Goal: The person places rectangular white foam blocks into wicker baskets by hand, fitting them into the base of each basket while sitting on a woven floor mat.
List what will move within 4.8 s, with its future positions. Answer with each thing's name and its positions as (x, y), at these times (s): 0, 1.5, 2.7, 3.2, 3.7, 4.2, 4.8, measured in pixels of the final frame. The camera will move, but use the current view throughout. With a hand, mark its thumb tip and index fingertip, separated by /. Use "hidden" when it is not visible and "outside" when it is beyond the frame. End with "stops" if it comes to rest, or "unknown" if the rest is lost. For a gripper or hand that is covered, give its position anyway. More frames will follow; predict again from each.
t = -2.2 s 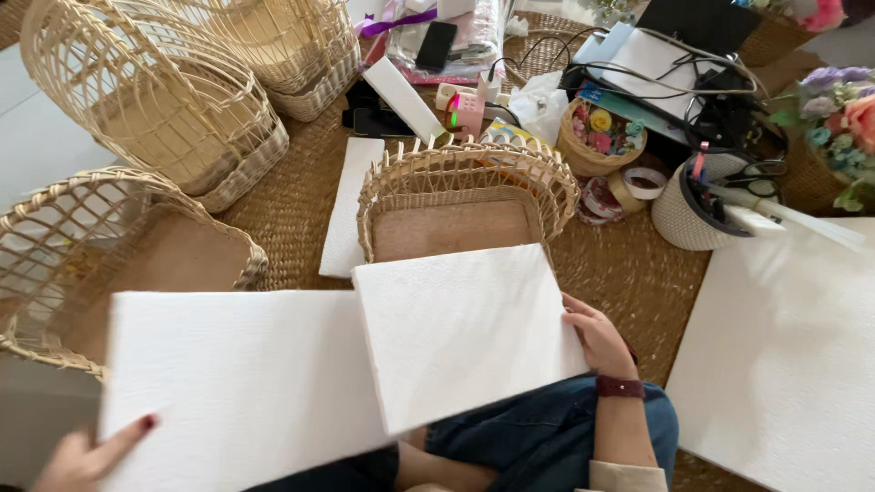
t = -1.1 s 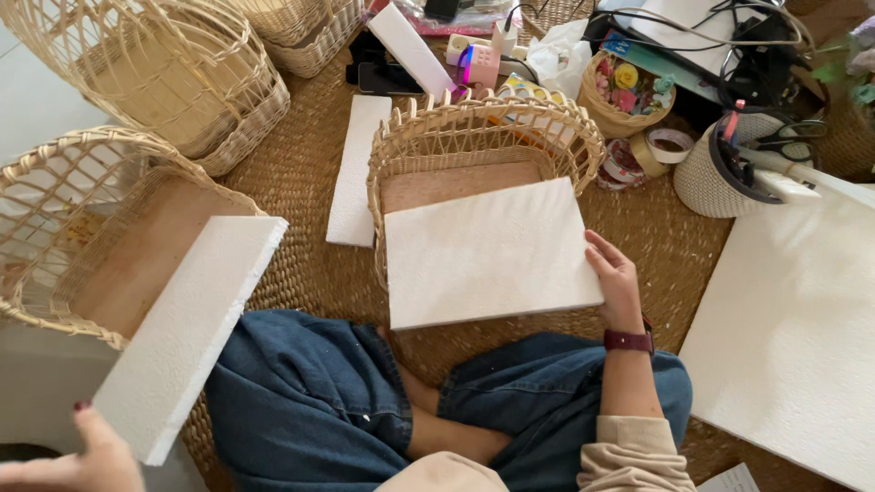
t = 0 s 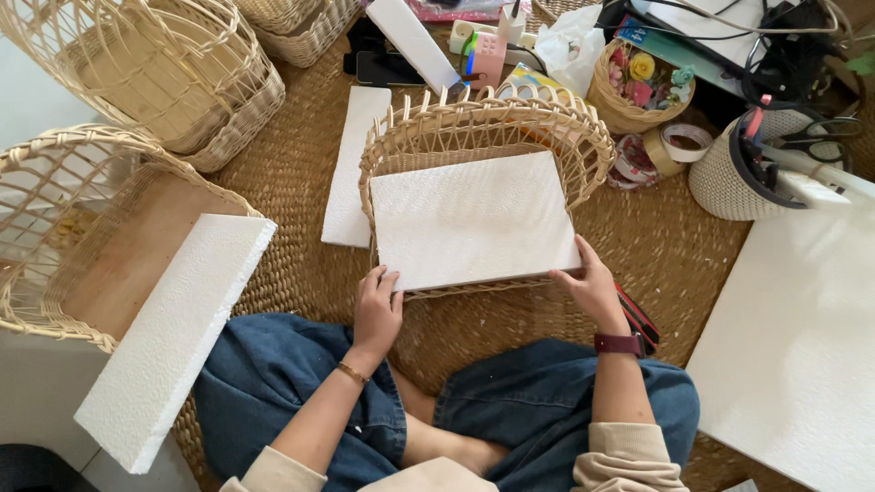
left hand: (400, 297)/(398, 281) (388, 294)/(394, 264) (401, 295)/(397, 264) (402, 296)/(398, 272) (416, 312)/(413, 270) stops
right hand: (552, 279)/(581, 240) (549, 280)/(565, 258) (408, 190)/(427, 188) (404, 193)/(429, 186) (497, 197)/(519, 174) (508, 193)/(541, 173) (500, 207)/(534, 183)

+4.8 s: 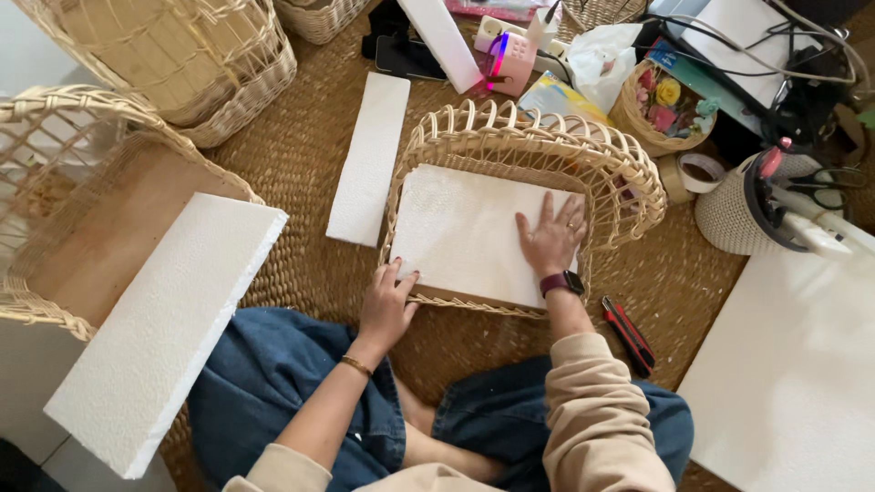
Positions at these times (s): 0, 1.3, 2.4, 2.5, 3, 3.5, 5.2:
white foam block: (485, 236) (474, 240) (487, 242) (488, 244) (490, 265) (496, 281) (474, 329)
wicker basket with high back: (513, 198) (519, 203) (522, 204) (522, 206) (530, 223) (523, 241) (509, 255)
left hand: (419, 312)/(419, 281) (419, 302)/(385, 250) (425, 318)/(394, 258) (426, 320)/(395, 258) (401, 256)/(397, 267) (392, 263)/(392, 269) outside
right hand: (515, 219)/(551, 198) (418, 205)/(443, 177) (403, 213)/(428, 197) (405, 216)/(432, 199) (410, 224)/(429, 212) (402, 236)/(420, 210) (644, 330)/(644, 341)

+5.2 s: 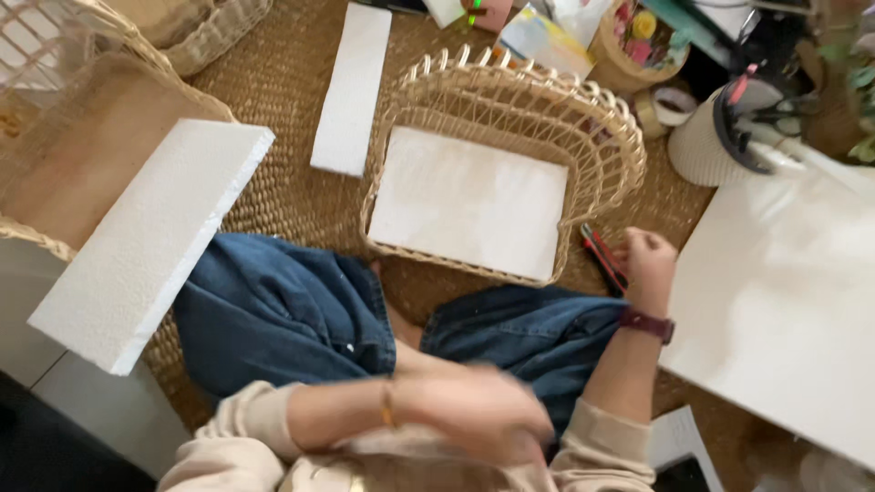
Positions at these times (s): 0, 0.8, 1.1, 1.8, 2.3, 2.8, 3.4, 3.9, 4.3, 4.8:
white foam block: (469, 204) (477, 178) (477, 179) (471, 187) (471, 192) (477, 192) (489, 194) (481, 204) (475, 204) (469, 209)
wicker basket with high back: (499, 167) (510, 146) (510, 145) (516, 149) (511, 154) (508, 148) (509, 159) (509, 165) stops
left hand: (530, 454)/(518, 438) (413, 226)/(387, 204) (398, 214)/(384, 205) (383, 193)/(378, 182) (378, 201)/(383, 186) (380, 192)/(378, 189) (384, 189)/(380, 193) (386, 184)/(387, 192) (383, 188)/(387, 197) (392, 184)/(392, 182)
right hand: (628, 231)/(627, 242) (522, 256)/(549, 235) (523, 258)/(550, 236) (394, 210)/(389, 195) (387, 182)/(395, 173) (401, 151)/(406, 142) (407, 144)/(426, 130) (410, 157)/(433, 144) (406, 152)/(427, 143) (409, 126)/(410, 119)

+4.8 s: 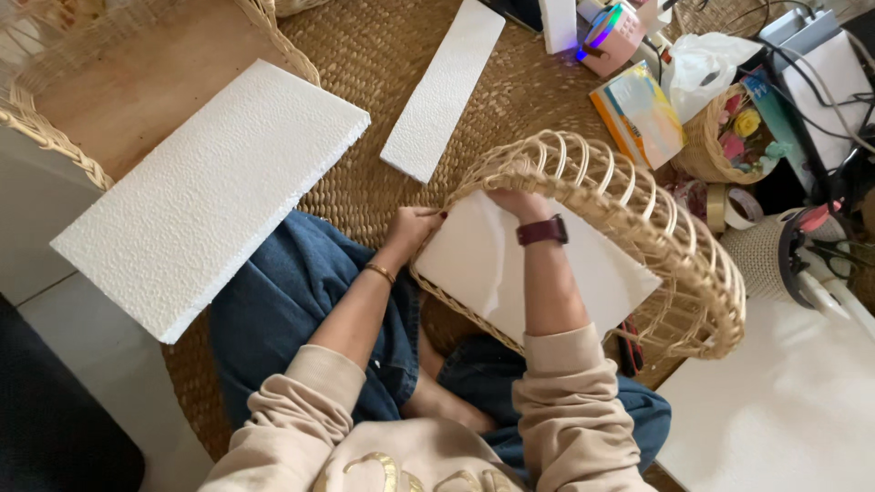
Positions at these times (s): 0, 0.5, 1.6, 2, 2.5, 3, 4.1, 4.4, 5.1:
white foam block: (520, 267) (534, 264) (545, 264) (549, 270) (557, 271) (563, 283) (572, 274) (573, 284) (547, 273)
wicker basket with high back: (574, 242) (574, 240) (582, 238) (581, 242) (579, 241) (592, 258) (592, 252) (587, 251) (587, 232)
left hand: (453, 219)/(451, 214) (461, 212)/(455, 206) (453, 216)/(455, 222) (451, 212)/(450, 220) (453, 216)/(450, 228) (473, 224)/(475, 206) (524, 196)/(549, 175) (536, 206)/(539, 168) (552, 113)/(582, 108)
right hand: (489, 167)/(489, 158) (514, 187)/(531, 183) (539, 209)/(558, 189) (554, 225)/(579, 224) (556, 228)/(574, 208) (567, 243)/(584, 226) (524, 269)/(539, 235) (510, 319)/(512, 308) (483, 316)/(475, 304)

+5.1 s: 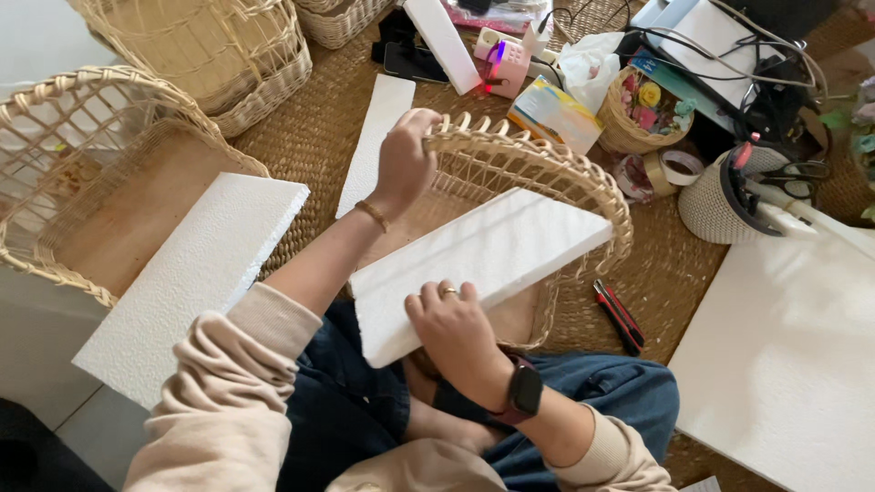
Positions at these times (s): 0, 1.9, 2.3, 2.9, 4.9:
white foam block: (479, 271) (711, 284) (654, 224) (730, 246) (577, 300)
wicker basket with high back: (499, 225) hidden (464, 138) (470, 142) (437, 176)
right hand: (434, 325)/(421, 315) (783, 373)/(836, 381) (656, 296)/(664, 322) (735, 317)/(728, 331) unknown

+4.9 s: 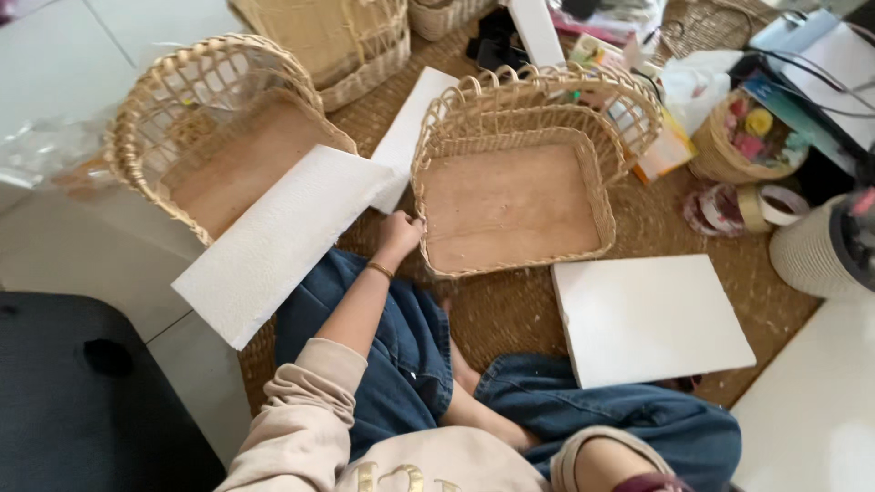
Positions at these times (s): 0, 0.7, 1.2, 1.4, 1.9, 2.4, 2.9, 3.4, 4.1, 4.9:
left hand: (424, 228)/(416, 230) (423, 242)/(430, 236) (422, 242)/(430, 240) (422, 239)/(429, 239) (426, 238)/(430, 239) (425, 240)/(429, 242) (423, 237)/(429, 240) (420, 240)/(427, 240) (433, 242)/(423, 227) (435, 243)/(433, 248)

